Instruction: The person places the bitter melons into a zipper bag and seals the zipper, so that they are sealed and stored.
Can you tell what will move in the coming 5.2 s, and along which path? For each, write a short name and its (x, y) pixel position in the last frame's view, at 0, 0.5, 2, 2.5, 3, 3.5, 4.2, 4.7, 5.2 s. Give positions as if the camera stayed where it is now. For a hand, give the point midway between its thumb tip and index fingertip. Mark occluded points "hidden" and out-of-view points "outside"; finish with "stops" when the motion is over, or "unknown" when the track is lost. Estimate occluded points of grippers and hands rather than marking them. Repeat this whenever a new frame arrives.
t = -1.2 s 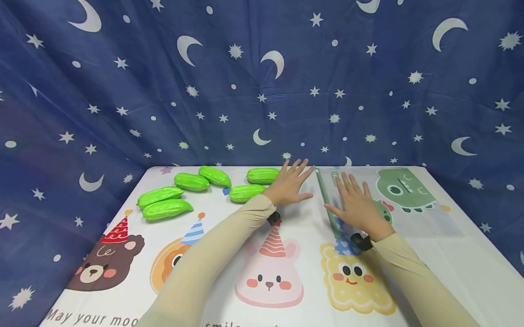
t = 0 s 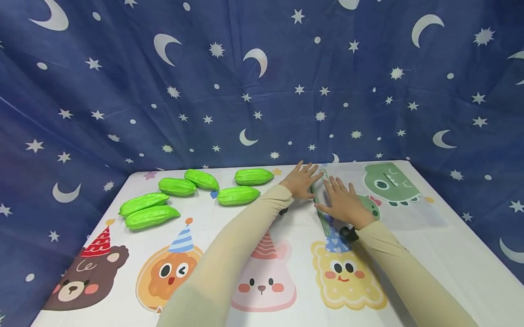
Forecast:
clear zipper bag with green dinosaur print: (375, 195) (375, 195) (375, 194) (374, 194) (372, 194) (370, 195) (368, 202) (366, 205) (365, 207)
right hand: (320, 192) (321, 198) (323, 199) (325, 195) (332, 195) (331, 197) (328, 206) (325, 211) (322, 212)

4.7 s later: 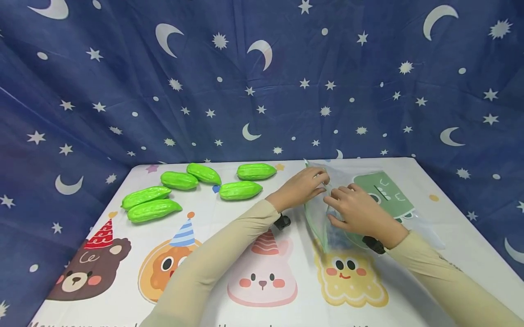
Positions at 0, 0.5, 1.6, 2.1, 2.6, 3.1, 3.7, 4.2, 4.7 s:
left hand: (325, 186) (302, 186) (291, 194) (299, 200) (302, 210) (301, 205) (303, 204) (304, 213) (303, 214)
right hand: (329, 209) (326, 209) (339, 202) (332, 204) (334, 206) (333, 209) (336, 209) stops

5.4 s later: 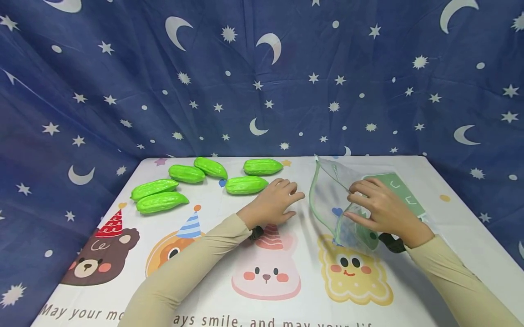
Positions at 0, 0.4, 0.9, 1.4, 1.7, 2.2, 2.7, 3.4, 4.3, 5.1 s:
left hand: (298, 204) (269, 189) (245, 181) (241, 180) (241, 180) (238, 182) (235, 185) (237, 188) stops

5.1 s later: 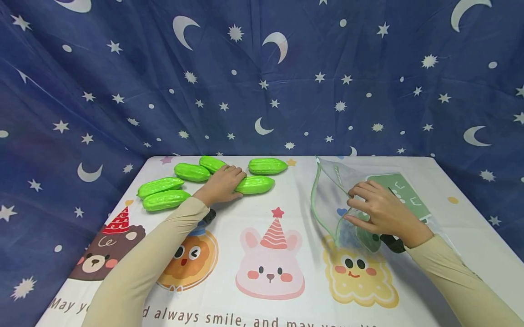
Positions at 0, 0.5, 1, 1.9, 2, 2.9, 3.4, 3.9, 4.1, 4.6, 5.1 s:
green bitter melon: (254, 185) (255, 186) (255, 186) (255, 178) (256, 178) (271, 181) (282, 183) (291, 185) (294, 186) (301, 188) (306, 189)
left hand: (243, 187) (247, 188) (247, 187) (246, 179) (247, 179) (261, 181) (271, 182) (280, 183) (283, 184) (289, 186) (297, 187)

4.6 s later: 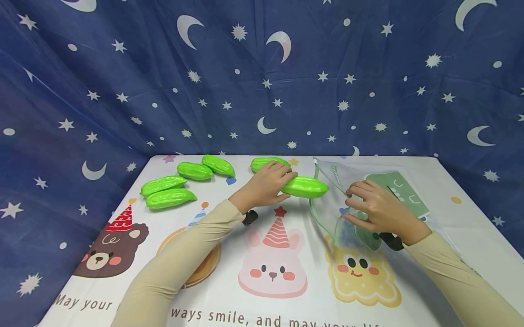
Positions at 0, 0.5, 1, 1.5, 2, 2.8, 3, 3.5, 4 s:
green bitter melon: (304, 187) (309, 188) (312, 187) (316, 189) (322, 195) (329, 206) stops
left hand: (292, 185) (299, 187) (303, 186) (308, 188) (310, 187) (313, 197) (312, 198) (302, 193) (285, 185)

